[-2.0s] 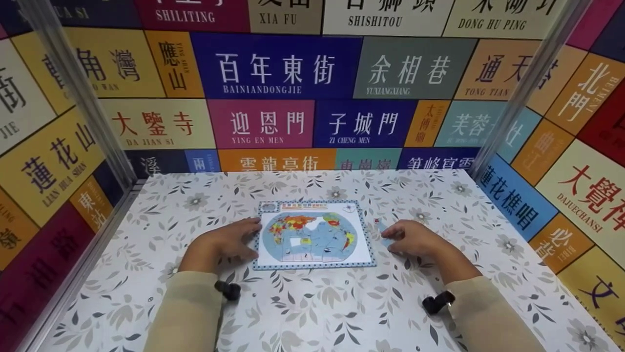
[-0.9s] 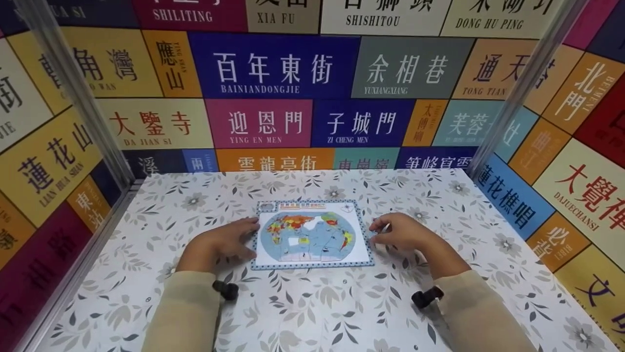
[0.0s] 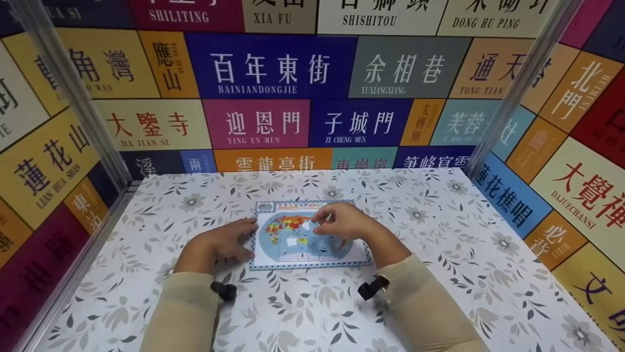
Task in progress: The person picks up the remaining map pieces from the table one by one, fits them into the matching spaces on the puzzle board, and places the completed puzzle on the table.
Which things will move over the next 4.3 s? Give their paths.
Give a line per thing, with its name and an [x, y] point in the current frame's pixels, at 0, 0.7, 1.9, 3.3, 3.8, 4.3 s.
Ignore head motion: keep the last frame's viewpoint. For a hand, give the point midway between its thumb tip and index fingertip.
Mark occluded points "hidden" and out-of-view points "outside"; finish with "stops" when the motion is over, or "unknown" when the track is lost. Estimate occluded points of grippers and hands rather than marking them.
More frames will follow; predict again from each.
small blue map puzzle piece: [311, 226] [287, 225] [291, 239] stops
right hand: [319, 223] [295, 221] [296, 236] stops

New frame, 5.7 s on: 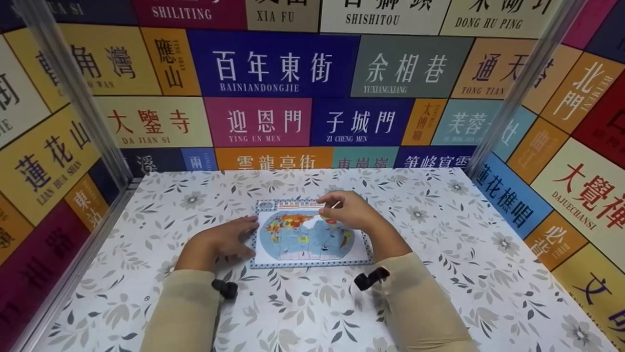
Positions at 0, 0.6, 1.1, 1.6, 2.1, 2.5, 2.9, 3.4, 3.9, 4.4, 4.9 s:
light blue map puzzle piece with red tip: [380, 226] [380, 226] [380, 226] [380, 226] [379, 225] [376, 224] [373, 224] [372, 225] [371, 225] [368, 221] [344, 217]
right hand: [324, 203] [371, 201] [384, 204] [389, 211] [388, 216] [384, 217] [383, 216] [384, 217] [384, 217] [380, 212] [356, 206]

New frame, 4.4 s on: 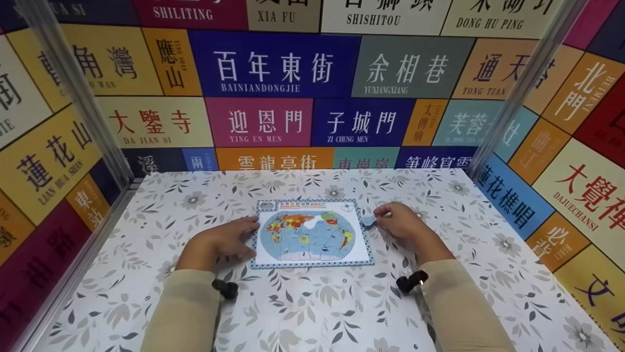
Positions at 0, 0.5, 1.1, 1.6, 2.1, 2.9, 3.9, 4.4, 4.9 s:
light blue map puzzle piece with red tip: [368, 221] [344, 218] [318, 214] [313, 219] [311, 223] stops
right hand: [380, 213] [357, 207] [329, 203] [324, 205] [324, 211] [322, 212] [319, 213] stops

